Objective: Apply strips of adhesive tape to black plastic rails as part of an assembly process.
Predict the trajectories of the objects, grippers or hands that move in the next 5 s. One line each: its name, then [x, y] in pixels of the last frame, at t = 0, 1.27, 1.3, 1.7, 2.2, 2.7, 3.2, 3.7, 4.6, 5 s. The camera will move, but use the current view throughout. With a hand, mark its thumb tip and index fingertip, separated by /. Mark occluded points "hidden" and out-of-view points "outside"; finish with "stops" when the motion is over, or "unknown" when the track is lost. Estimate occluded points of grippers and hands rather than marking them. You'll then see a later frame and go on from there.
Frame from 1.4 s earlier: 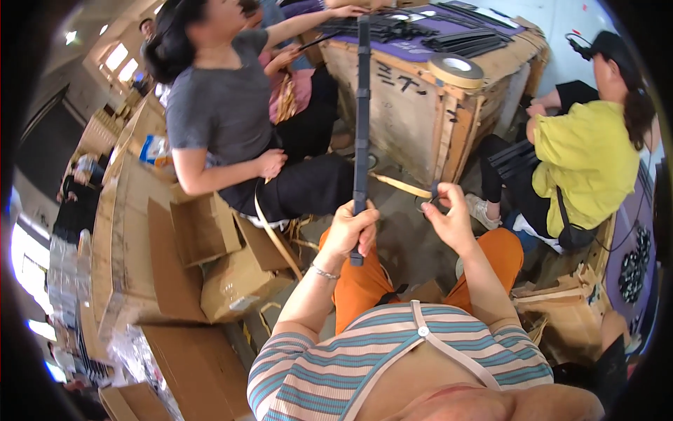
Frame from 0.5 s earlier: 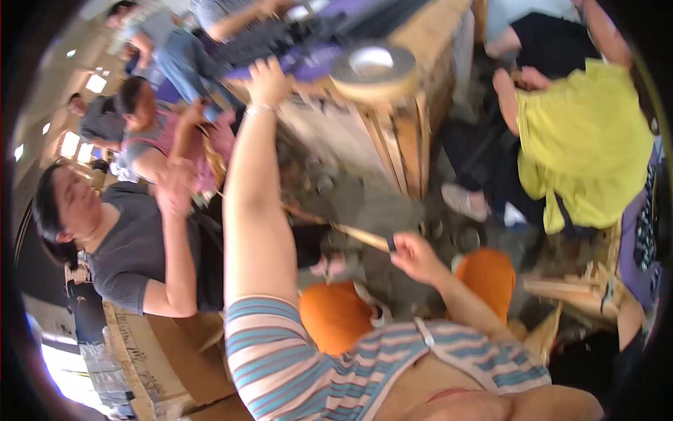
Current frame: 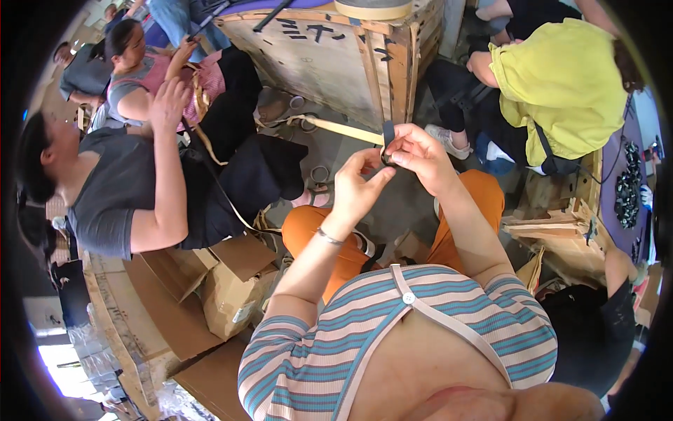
long black plastic rail: hidden hidden hidden hidden hidden outside [301, 8] [276, 160] [313, 227] [315, 220]
black tape strip with yellow backing: [386, 141] [372, 116] [377, 124] [390, 131] [395, 123] [397, 129] [399, 132] [393, 173] [341, 206] [325, 179]
left hand: [388, 167]/[379, 155] [367, 123]/[374, 131] [375, 128]/[381, 136] outside outside [308, 28]/[297, 27] [314, 47]/[312, 57] [287, 205]/[305, 211] [316, 244]/[327, 249] [318, 235]/[330, 242]
right hand: [393, 155]/[387, 135] [387, 126]/[382, 127] [389, 119]/[382, 122] [395, 128]/[393, 132] [398, 120]/[395, 124] [403, 119]/[400, 127] [404, 119]/[401, 128] [399, 157]/[404, 166] [338, 193]/[345, 195] [328, 180]/[345, 181]

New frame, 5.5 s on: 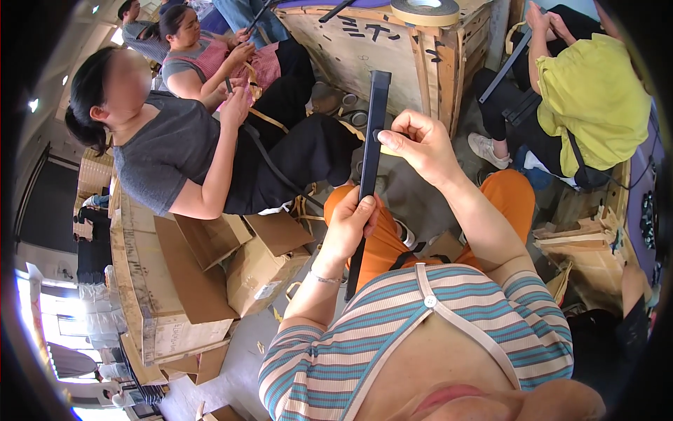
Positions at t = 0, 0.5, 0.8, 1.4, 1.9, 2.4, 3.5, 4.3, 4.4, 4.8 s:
long black plastic rail: [369, 179] [370, 178] [370, 179] [365, 175] [345, 174] [342, 179] [341, 188] [347, 190] [346, 192] [343, 183]
black tape strip with yellow backing: [385, 144] [385, 143] [379, 139] [381, 139] [380, 139] [375, 147] [364, 153] [375, 160] [372, 160] [367, 146]
left hand: [371, 196]/[380, 198] [372, 194]/[380, 198] [373, 194]/[380, 204] [361, 184]/[375, 197] [349, 188]/[343, 192] [334, 193]/[348, 197] [330, 197]/[351, 208] [344, 200]/[359, 205] [344, 200]/[357, 206] [344, 189]/[355, 193]
right hand: [382, 137]/[397, 142] [382, 135]/[397, 142] [379, 136]/[397, 143] [381, 133]/[390, 137] [389, 138]/[398, 142] [384, 147]/[396, 152] [378, 155]/[397, 159] [360, 165]/[358, 146] [358, 166]/[358, 150] [353, 151]/[353, 144]

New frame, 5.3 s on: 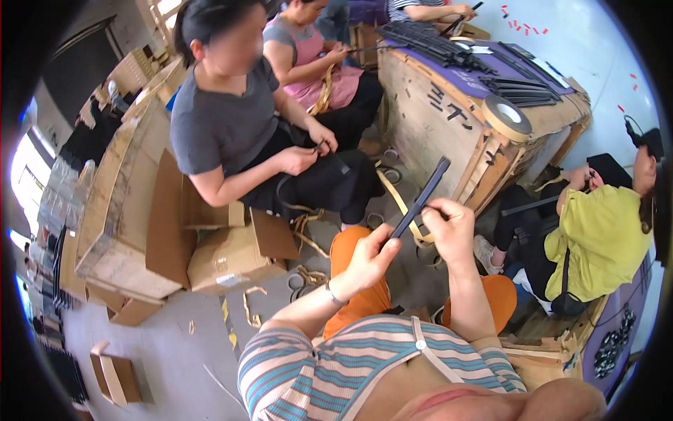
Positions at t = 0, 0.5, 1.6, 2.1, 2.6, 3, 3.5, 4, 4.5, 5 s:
long black plastic rail: [406, 219] [398, 234] [410, 231] [401, 224] [382, 214] [391, 219] [404, 221] [415, 225] [405, 205] [413, 213]
black tape strip with yellow backing: [417, 229] [422, 233] [437, 211] [439, 198] [426, 218] [417, 218] [425, 228] [439, 229] [450, 222] [435, 217]
left hand: [399, 240]/[395, 244] [393, 246]/[387, 248] [400, 232]/[408, 255] [407, 231]/[409, 243] [412, 231]/[406, 222] [412, 239]/[408, 242] [421, 244]/[412, 243] [424, 251]/[420, 246] [402, 239]/[406, 249] [404, 237]/[407, 253]
right hand: [424, 209]/[420, 208] [427, 199]/[422, 202] [434, 196]/[435, 171] [430, 212]/[438, 179] [415, 243]/[430, 197] [421, 232]/[427, 199] [460, 225]/[454, 223] [437, 229]/[435, 231] [450, 230]/[446, 216] [440, 218]/[441, 219]

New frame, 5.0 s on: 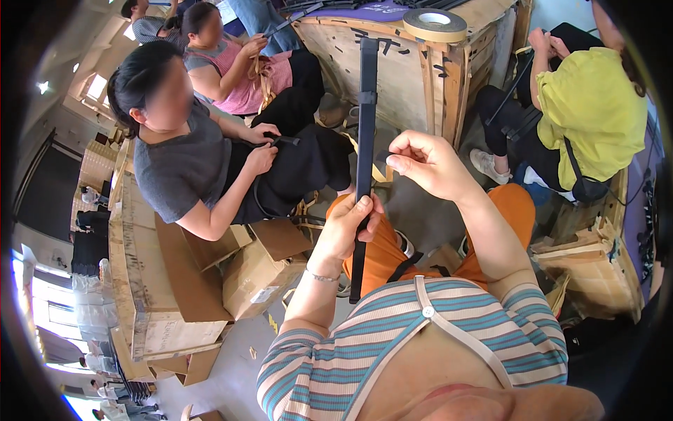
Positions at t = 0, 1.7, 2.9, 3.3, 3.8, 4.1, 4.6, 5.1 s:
long black plastic rail: [365, 166] [368, 172] [392, 191] [392, 193] [403, 189] [405, 185] [397, 181] [397, 183]
black tape strip with yellow backing: [385, 161] [378, 170] [378, 191] [378, 190] [385, 192] [384, 189] [407, 191] [403, 197]
left hand: [366, 194]/[379, 208] [369, 198]/[380, 211] [390, 216]/[394, 232] [391, 217]/[394, 234] [398, 216]/[398, 221] [398, 219]/[390, 214] [391, 214]/[381, 209] [389, 215]/[378, 209]
right hand: [390, 161]/[394, 160] [374, 164]/[382, 167] [389, 181]/[393, 184] [389, 182]/[395, 188] [397, 183]/[407, 189] [399, 184]/[402, 187] [411, 191]/[420, 198] [401, 192]/[407, 192]

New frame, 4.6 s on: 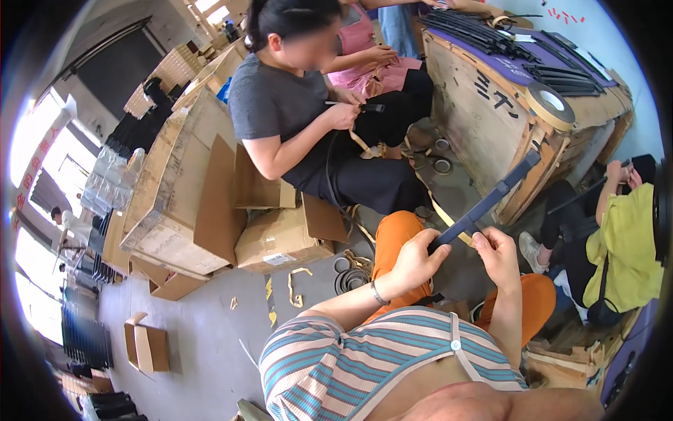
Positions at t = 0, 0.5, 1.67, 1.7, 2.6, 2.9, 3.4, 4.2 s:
long black plastic rail: [466, 222] [465, 224] [463, 202] [464, 202] [463, 209] [463, 215] [453, 213] [454, 205]
black tape strip with yellow backing: [470, 235] [467, 238] [469, 217] [470, 218] [485, 218] [481, 218] stops
left hand: [448, 247]/[440, 239] [445, 248]/[439, 238] [444, 224]/[442, 225] [445, 224]/[444, 226] [447, 217]/[457, 234] [453, 222]/[458, 221] [443, 217]/[455, 226] [443, 230]/[447, 224]
right hand: [473, 237]/[477, 247] [468, 233]/[472, 235] [474, 218]/[476, 228] [474, 218]/[476, 229] [488, 220]/[495, 236] [486, 223]/[491, 237] [481, 229]/[484, 240] [468, 217]/[471, 215]

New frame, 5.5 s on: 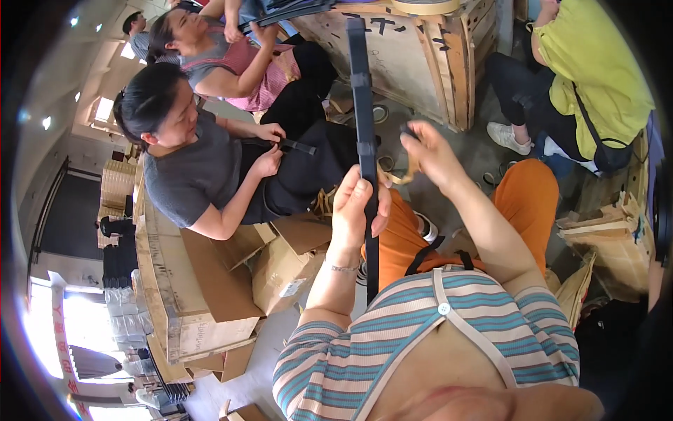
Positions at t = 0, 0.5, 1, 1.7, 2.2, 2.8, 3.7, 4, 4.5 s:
long black plastic rail: [367, 158] [388, 151] [366, 151] [360, 152] [336, 154] [381, 175] [393, 157] stops
black tape strip with yellow backing: [409, 147] [404, 130] [394, 145] [398, 153] [389, 167] [416, 164] [403, 175] [404, 178] [409, 176]
left hand: [362, 177]/[382, 177] [379, 176]/[397, 179] [398, 169]/[380, 160] [399, 175]/[379, 168] [380, 171]/[362, 164] [387, 199]/[399, 190] [378, 190]/[406, 186] stops
right hand: [403, 136]/[402, 131] [384, 148]/[393, 110] [417, 151]/[391, 128] [402, 160]/[401, 157] [398, 172]/[398, 177] [424, 159]/[425, 164] [401, 174]/[412, 177] [396, 177]/[414, 180] [396, 178]/[412, 181]

